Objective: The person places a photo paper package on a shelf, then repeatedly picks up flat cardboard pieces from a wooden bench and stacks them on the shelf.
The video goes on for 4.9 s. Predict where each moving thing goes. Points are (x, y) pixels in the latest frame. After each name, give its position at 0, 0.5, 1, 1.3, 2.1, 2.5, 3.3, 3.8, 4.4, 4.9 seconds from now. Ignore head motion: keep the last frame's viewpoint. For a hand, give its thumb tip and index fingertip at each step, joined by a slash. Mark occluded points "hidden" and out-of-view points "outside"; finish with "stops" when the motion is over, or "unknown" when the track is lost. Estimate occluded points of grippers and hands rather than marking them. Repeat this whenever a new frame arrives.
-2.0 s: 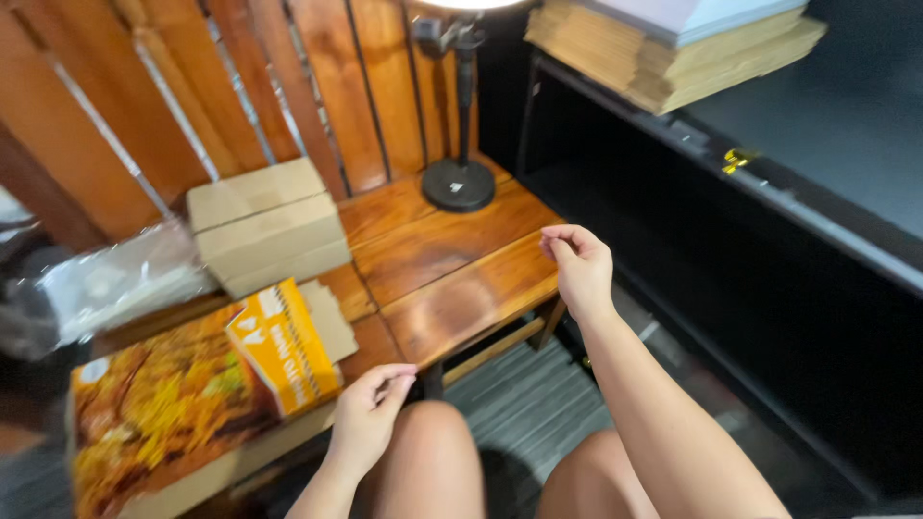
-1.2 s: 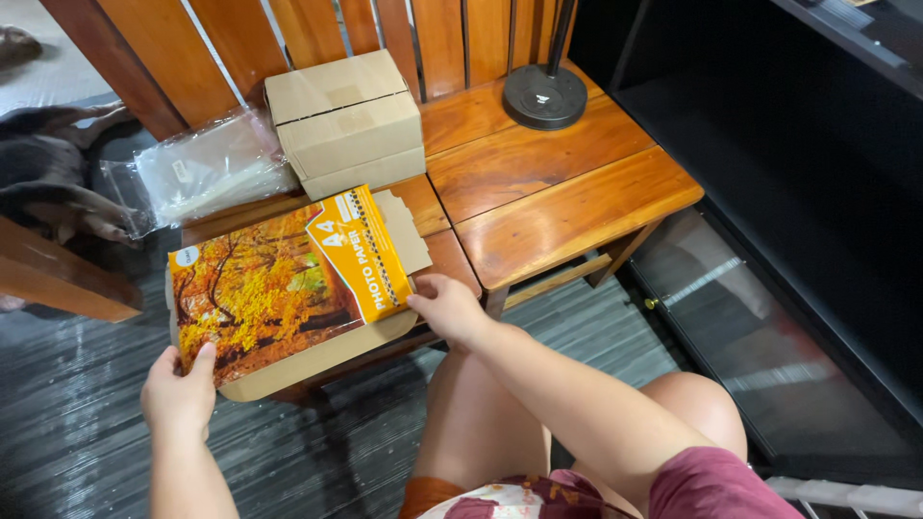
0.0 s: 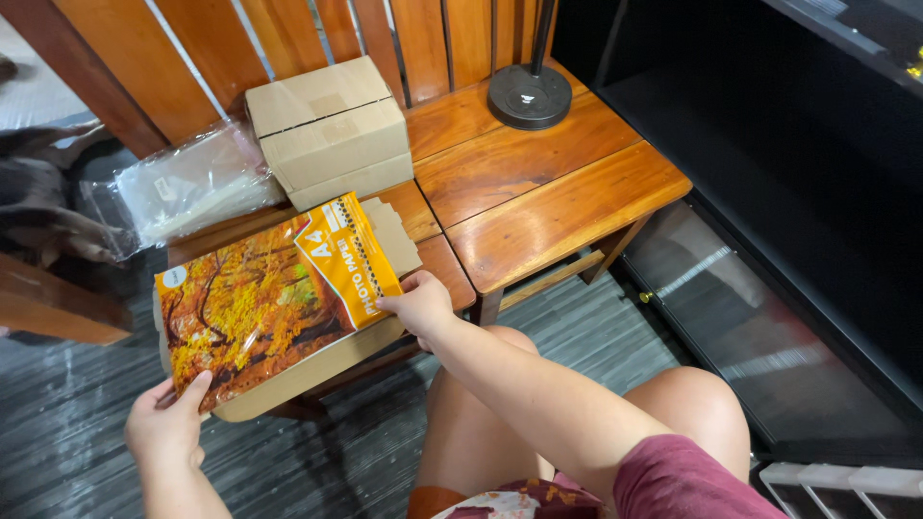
orange A4 photo paper package: (274, 298) (275, 297) (276, 298) (275, 300) (411, 264) (515, 245) (552, 214) stops
stack of flat cardboard box blanks: (303, 368) (307, 368) (303, 368) (303, 370) (447, 335) (561, 313) (625, 266) (649, 257) (696, 242) (696, 242)
left hand: (205, 369)/(180, 377) (203, 370)/(183, 376) (204, 370)/(183, 377) (201, 372)/(181, 379) (333, 341)/(313, 338) (460, 326)/(424, 295) (496, 282)/(452, 239) (506, 286)/(467, 234) (500, 281)/(464, 235) (498, 281)/(463, 236)
right hand: (376, 304)/(401, 295) (377, 293)/(405, 284) (374, 281)/(405, 284) (368, 283)/(388, 279) (499, 243)/(512, 243) (615, 248)/(609, 250) (642, 251)/(663, 229) (617, 265)/(641, 225) (620, 263)/(642, 228) (620, 266)/(643, 233)

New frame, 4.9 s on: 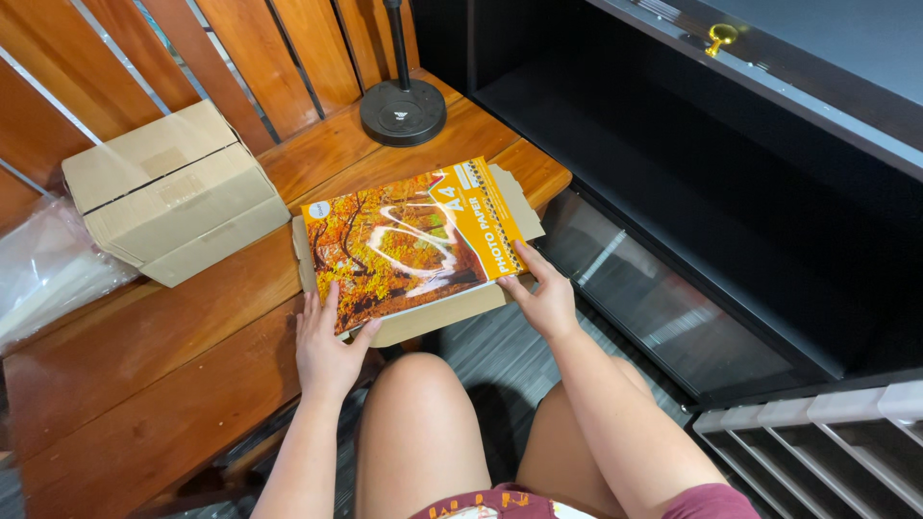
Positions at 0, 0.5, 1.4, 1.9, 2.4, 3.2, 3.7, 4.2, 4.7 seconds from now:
orange A4 photo paper package: (412, 242) (413, 241) (407, 238) (523, 173) (799, 89) (880, 73) (896, 54) stops
left hand: (379, 322)/(333, 282) (382, 321)/(333, 283) (360, 307)/(330, 280) (458, 274)/(408, 224) (731, 149)/(710, 78) (811, 66)/(805, 12) (831, 42)/outside (785, 28)/outside (792, 23)/outside
right hand: (501, 279)/(516, 241) (498, 277)/(513, 239) (500, 259)/(512, 225) (702, 253)/(755, 213) outside outside outside outside outside

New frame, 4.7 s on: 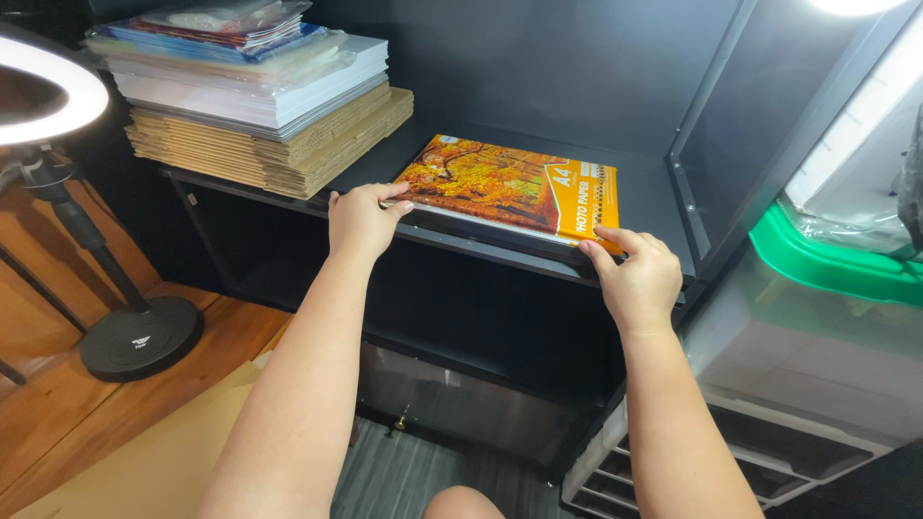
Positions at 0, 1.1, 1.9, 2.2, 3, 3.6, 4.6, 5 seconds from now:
orange A4 photo paper package: (508, 187) (468, 190) stops
stack of flat cardboard box blanks: (159, 461) (159, 461) (159, 461) outside (167, 506) outside outside (165, 517)
flat die-cut cardboard piece: hidden hidden hidden hidden (189, 495) (150, 504) (162, 514) (171, 505)
left hand: (410, 203)/(408, 184) (296, 384)/(286, 361) outside outside (118, 498)/(133, 495) (29, 417)/outside outside outside
right hand: (588, 247)/(603, 231) (593, 261)/(611, 254) (289, 504)/(309, 480) (275, 517)/(284, 499) outside/(237, 518) (289, 501)/(294, 475) (320, 418)/(331, 386) (327, 437)/(344, 407)

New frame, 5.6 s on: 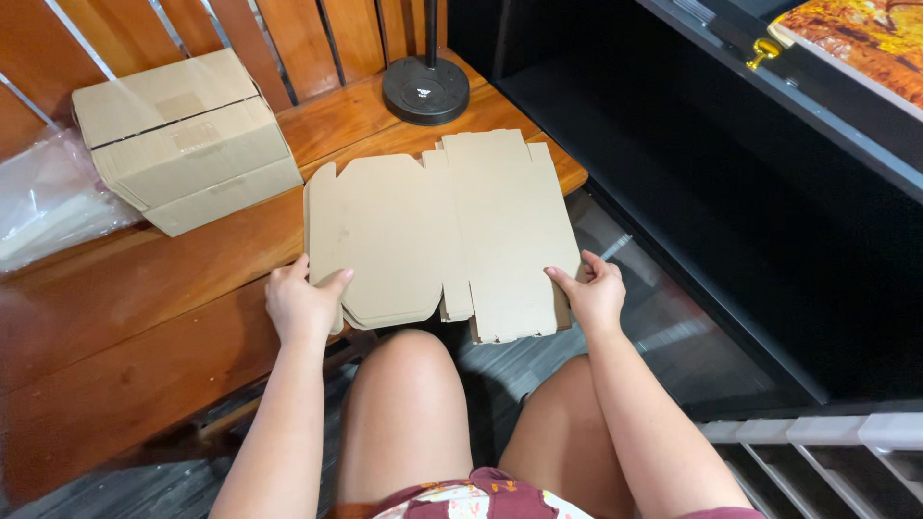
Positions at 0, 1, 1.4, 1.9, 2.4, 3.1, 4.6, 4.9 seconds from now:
flat die-cut cardboard piece: (440, 235) (439, 236) (448, 225) (490, 217) (525, 217) (522, 216) (691, 109) outside
left hand: (345, 273)/(304, 258) (322, 272)/(295, 253) (286, 214)/(308, 205) (484, 212)/(469, 190) (485, 245)/(463, 222) (486, 220)/(462, 207) (509, 142)/(492, 120) (783, 33)/(749, 61)
right hand: (550, 273)/(587, 255) (553, 267)/(584, 247) (564, 264)/(582, 247) (604, 255)/(599, 242) (650, 259)/(597, 241) (579, 254)/(594, 231) (856, 279)/(922, 237) outside

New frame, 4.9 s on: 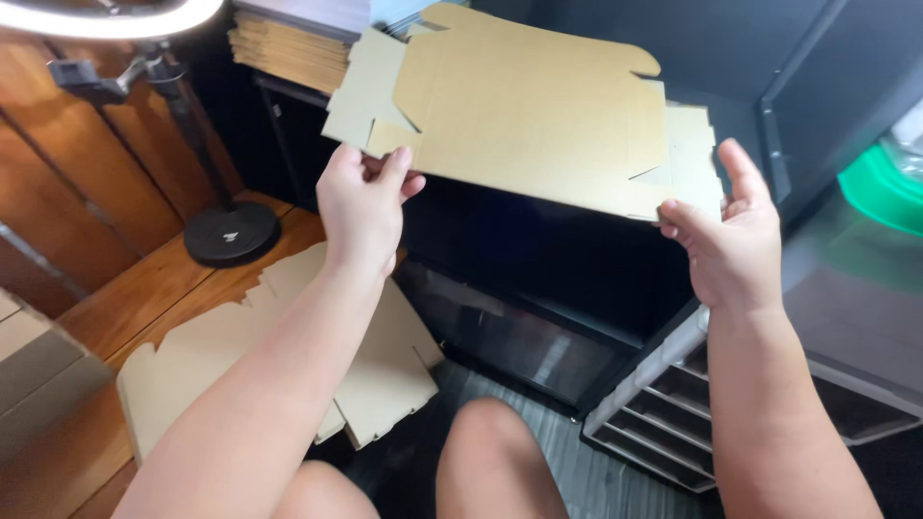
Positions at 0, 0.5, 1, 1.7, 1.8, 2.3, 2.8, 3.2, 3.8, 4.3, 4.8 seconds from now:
flat die-cut cardboard piece: (526, 115) (626, 71) (613, 86) (617, 97) (618, 96) (392, 170) stops
flat die-cut cardboard piece: (281, 360) (281, 360) (281, 360) (281, 360) (281, 360) (281, 360) (281, 360) (281, 360) (264, 373) stops
left hand: (403, 146)/(394, 166) (481, 82)/(470, 76) (481, 100)/(458, 94) (486, 109)/(443, 95) (486, 110)/(446, 98) (444, 154)/(410, 125) (261, 355)/(211, 339) (183, 465)/(143, 460) (183, 495)/(131, 488) stops
right hand: (669, 201)/(725, 146) (698, 153)/(715, 131) (683, 154)/(697, 137) (684, 160)/(708, 146) (684, 160)/(706, 147) (701, 160)/(720, 146) (452, 292)/(447, 287) (410, 333)/(406, 322) (415, 344)/(425, 334) (406, 353)/(425, 335) (407, 354)/(424, 334)

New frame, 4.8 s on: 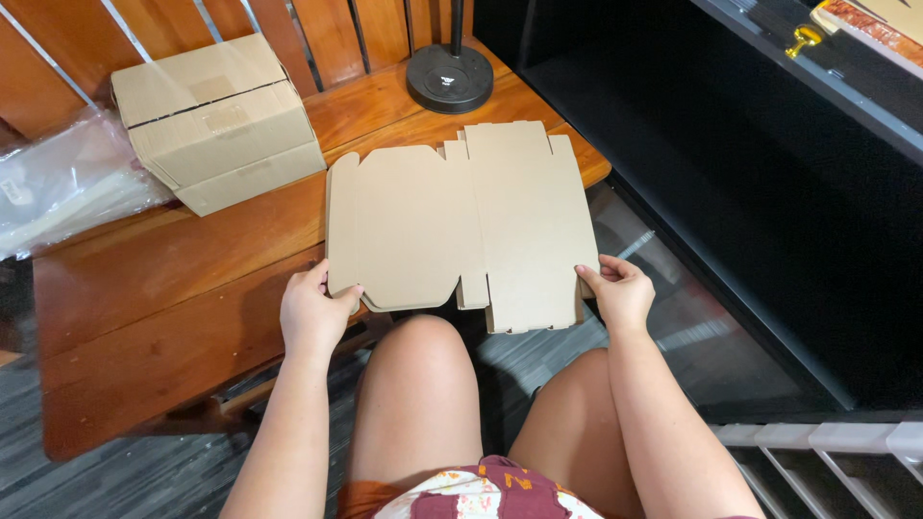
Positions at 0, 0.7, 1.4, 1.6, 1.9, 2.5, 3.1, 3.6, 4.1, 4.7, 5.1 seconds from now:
flat die-cut cardboard piece: (459, 225) (459, 226) (462, 222) (461, 218) (463, 212) (505, 203) (538, 217) (540, 218) (545, 198) (502, 242) (490, 219)
left hand: (361, 293)/(326, 265) (352, 282)/(322, 259) (326, 257)/(321, 253) (320, 253)/(320, 244) (305, 223)/(328, 215) (495, 234)/(484, 219) (492, 248)/(468, 248) (497, 256)/(477, 244) (499, 238)/(477, 207) (434, 239)/(453, 201) (333, 176)/(393, 170)
right hand: (578, 272)/(603, 261) (583, 267)/(602, 257) (600, 262)/(609, 248) (605, 261)/(608, 247) (608, 261)/(606, 247) (609, 257)/(610, 244) (643, 247)/(616, 240) (590, 257)/(606, 241) (583, 260)/(600, 240) (621, 225)/(646, 183) (609, 239)/(618, 212)

